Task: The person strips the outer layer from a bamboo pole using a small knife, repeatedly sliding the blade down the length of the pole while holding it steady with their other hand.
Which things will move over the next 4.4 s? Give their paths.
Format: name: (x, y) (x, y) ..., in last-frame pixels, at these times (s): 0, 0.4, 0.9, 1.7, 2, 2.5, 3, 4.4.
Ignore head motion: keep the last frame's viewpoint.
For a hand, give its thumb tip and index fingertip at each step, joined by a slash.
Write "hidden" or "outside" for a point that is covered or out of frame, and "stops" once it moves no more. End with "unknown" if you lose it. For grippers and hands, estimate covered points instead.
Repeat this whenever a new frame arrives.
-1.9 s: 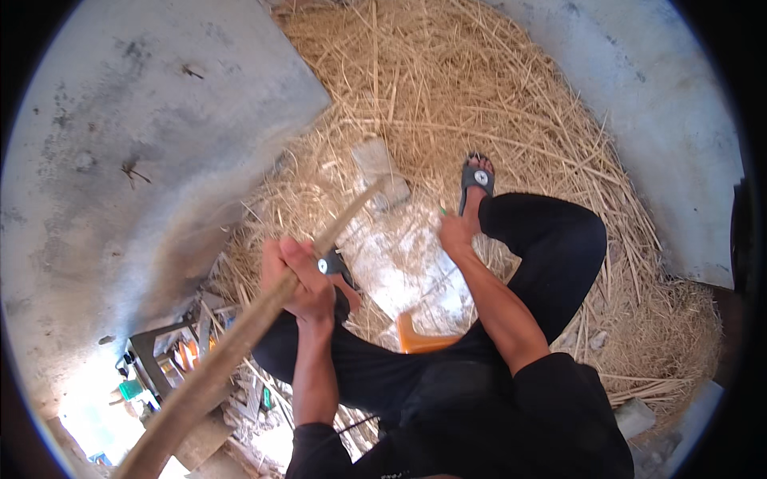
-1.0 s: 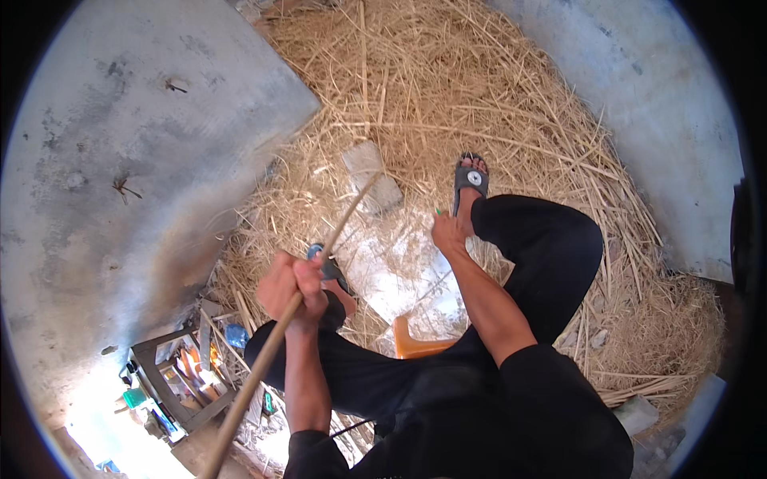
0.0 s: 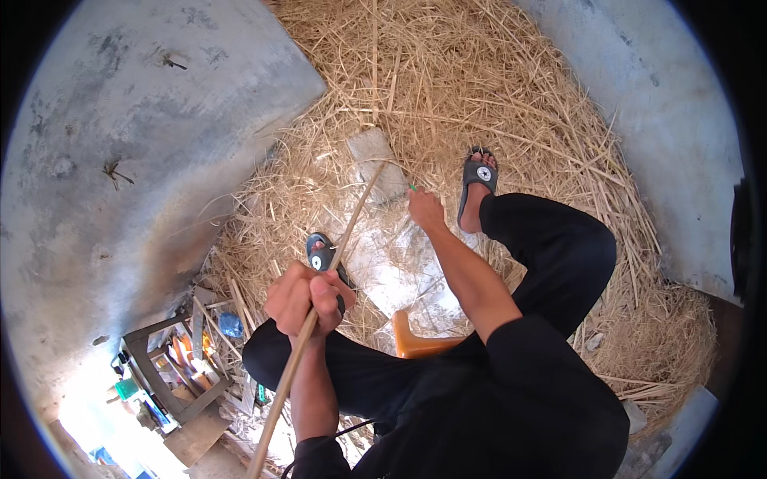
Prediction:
long bamboo strip: (313, 317) (285, 295) (334, 316) (280, 296) (276, 292) (286, 300) (278, 307) (300, 320)
small green-handled knife: (413, 188) (368, 223) (405, 194) (395, 195) (365, 198) (365, 188) (364, 191) (382, 183)
left hand: (315, 275)/(324, 285) (279, 246)/(301, 260) (330, 267)/(336, 276) (271, 246)/(296, 264) (265, 244)/(289, 257) (281, 253)/(298, 262) (269, 259)/(291, 270) (306, 266)/(321, 281)
right hand: (411, 189)/(419, 192) (366, 231)/(375, 233) (401, 196)/(411, 199) (396, 208)/(404, 211) (364, 207)/(376, 208) (365, 197)/(377, 194) (363, 199)/(376, 198) (381, 188)/(390, 190)

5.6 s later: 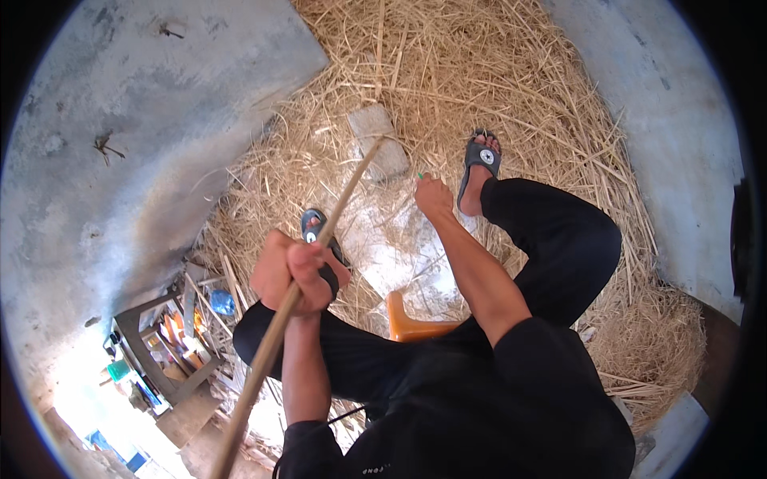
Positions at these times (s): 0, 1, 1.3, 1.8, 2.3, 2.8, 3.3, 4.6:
long bamboo strip: (292, 295) (294, 279) (314, 283) (270, 272) (304, 288) (316, 290) (319, 283) (296, 268)
small green-handled knife: (421, 176) (367, 168) (422, 172) (366, 161) (412, 168) (407, 183) (385, 170) (374, 184)
left hand: (296, 245)/(312, 251) (299, 223)/(314, 235) (315, 235)/(326, 243) (257, 225)/(287, 238) (296, 238)/(314, 242) (377, 279)/(337, 256) (334, 239)/(313, 238) (298, 230)/(297, 230)
right hand: (415, 175)/(423, 175) (374, 177)/(383, 178) (416, 171)/(424, 174) (367, 169)/(377, 171) (405, 169)/(412, 167) (400, 183)/(410, 181) (391, 181)/(398, 183) (375, 191)/(383, 192)

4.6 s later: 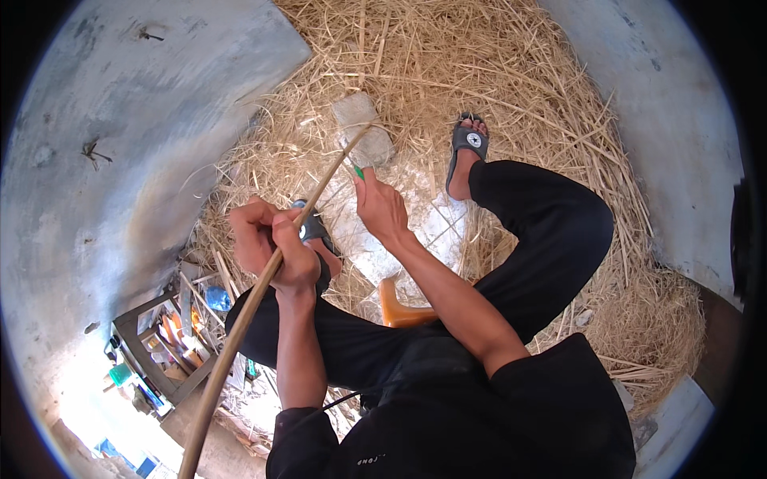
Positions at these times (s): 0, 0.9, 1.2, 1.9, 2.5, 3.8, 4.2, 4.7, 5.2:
long bamboo strip: (277, 257) (269, 266) (276, 260) (276, 275) (265, 272) (274, 276) (268, 273) (273, 276) (281, 279)
small green-handled knife: (358, 171) (370, 149) (363, 155) (392, 156) (366, 141) (371, 142) (374, 135) (368, 141) (367, 139)
left hand: (277, 220)/(277, 219) (268, 228)/(270, 234) (274, 223)/(275, 229) (277, 233)/(277, 239) (270, 238)/(267, 237) (273, 239)/(271, 244) (269, 238)/(264, 241) (271, 237)/(269, 240) (283, 246)/(282, 248)
right hand: (360, 179)/(368, 179) (367, 141)/(375, 144) (365, 163)/(369, 163) (389, 156)/(397, 154) (368, 149)/(377, 150) (372, 149)/(381, 152) (374, 143)/(382, 145) (367, 144)/(375, 146) (365, 145)/(374, 146)

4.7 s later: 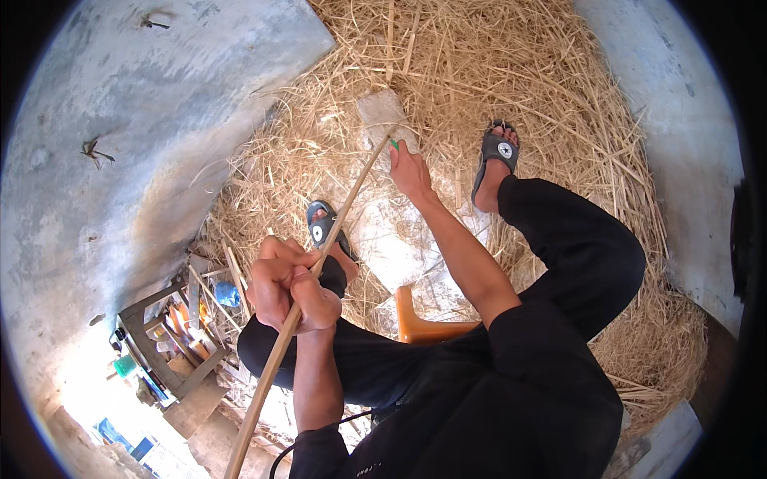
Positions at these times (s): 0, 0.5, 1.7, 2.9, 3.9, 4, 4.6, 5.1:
long bamboo strip: (295, 313) (303, 312) (272, 305) (303, 332) (315, 310) (336, 322) (338, 307) (303, 291)
small green-handled knife: (394, 144) (393, 141) (408, 140) (385, 209) (391, 186) (416, 173) (417, 160) (419, 165)
left hand: (292, 268)/(290, 272) (305, 276)/(304, 280) (269, 262)/(270, 270) (344, 289)/(326, 284) (387, 292)/(356, 268) (397, 299)/(366, 275) (398, 283)/(368, 265) (354, 252)/(328, 244)
right hand: (393, 147)/(401, 149) (390, 148)/(400, 149) (407, 144)/(415, 145) (389, 222)/(399, 213) (398, 198)/(412, 196) (414, 183)/(425, 184) (425, 173)/(432, 170) (416, 176)/(420, 168)

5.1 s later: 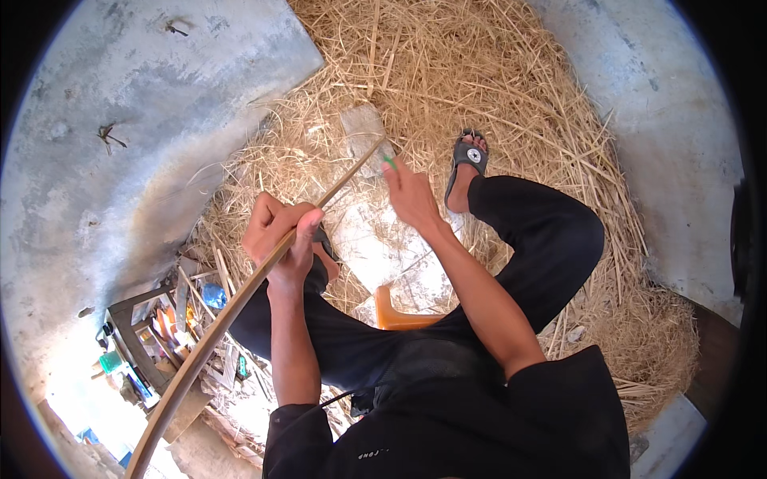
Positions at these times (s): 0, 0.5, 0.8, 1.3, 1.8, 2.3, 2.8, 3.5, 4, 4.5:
long bamboo strip: (286, 243) (318, 264) (305, 259) (289, 253) (293, 258) (279, 249) (276, 248) (321, 259) (293, 246) (275, 234)
small green-handled knife: (391, 163) (381, 164) (388, 147) (398, 132) (388, 149) (388, 153) (405, 149) (403, 183) (359, 195) (378, 174)
left hand: (329, 208)/(309, 208) (343, 218)/(334, 225) (328, 214)/(319, 221) (308, 208)/(308, 217) (311, 212)/(311, 220) (296, 203)/(300, 212) (300, 207)/(293, 213) (342, 212)/(324, 229) (325, 204)/(305, 222) (295, 189)/(285, 220)
right hand: (388, 171)/(392, 167) (381, 172)/(392, 172) (386, 153)/(396, 154) (393, 137)/(395, 145) (389, 154)/(394, 157) (389, 156)/(396, 156) (401, 152)/(407, 160) (394, 184)/(405, 185) (362, 208)/(374, 206) (382, 185)/(389, 188)

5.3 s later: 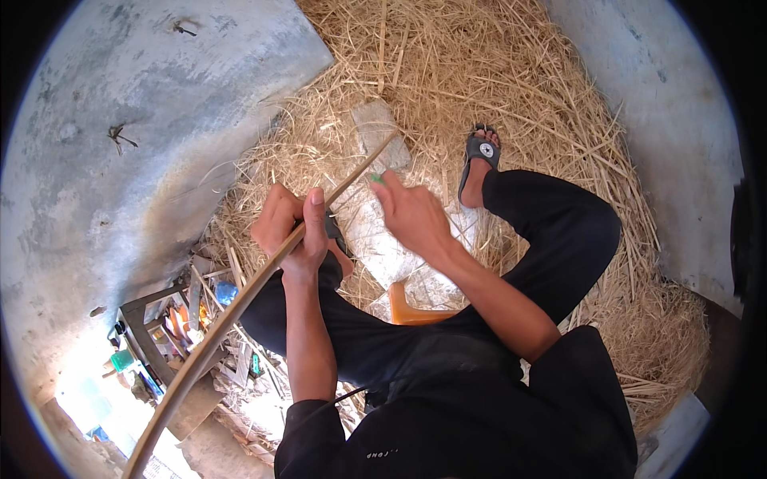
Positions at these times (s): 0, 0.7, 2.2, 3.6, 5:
long bamboo strip: (296, 236) (280, 237) (304, 241) (305, 249) (294, 235)
small green-handled knife: (376, 178) (377, 181) (370, 181) (407, 151) (387, 148)
left hand: (316, 187)/(307, 216) (283, 186)/(291, 218) (334, 197)/(315, 224) (321, 203)/(311, 230) (318, 193)/(301, 216)
right hand: (383, 188)/(393, 189) (382, 189)/(393, 190) (371, 188)/(386, 186) (403, 155)/(413, 159) (385, 152)/(389, 149)

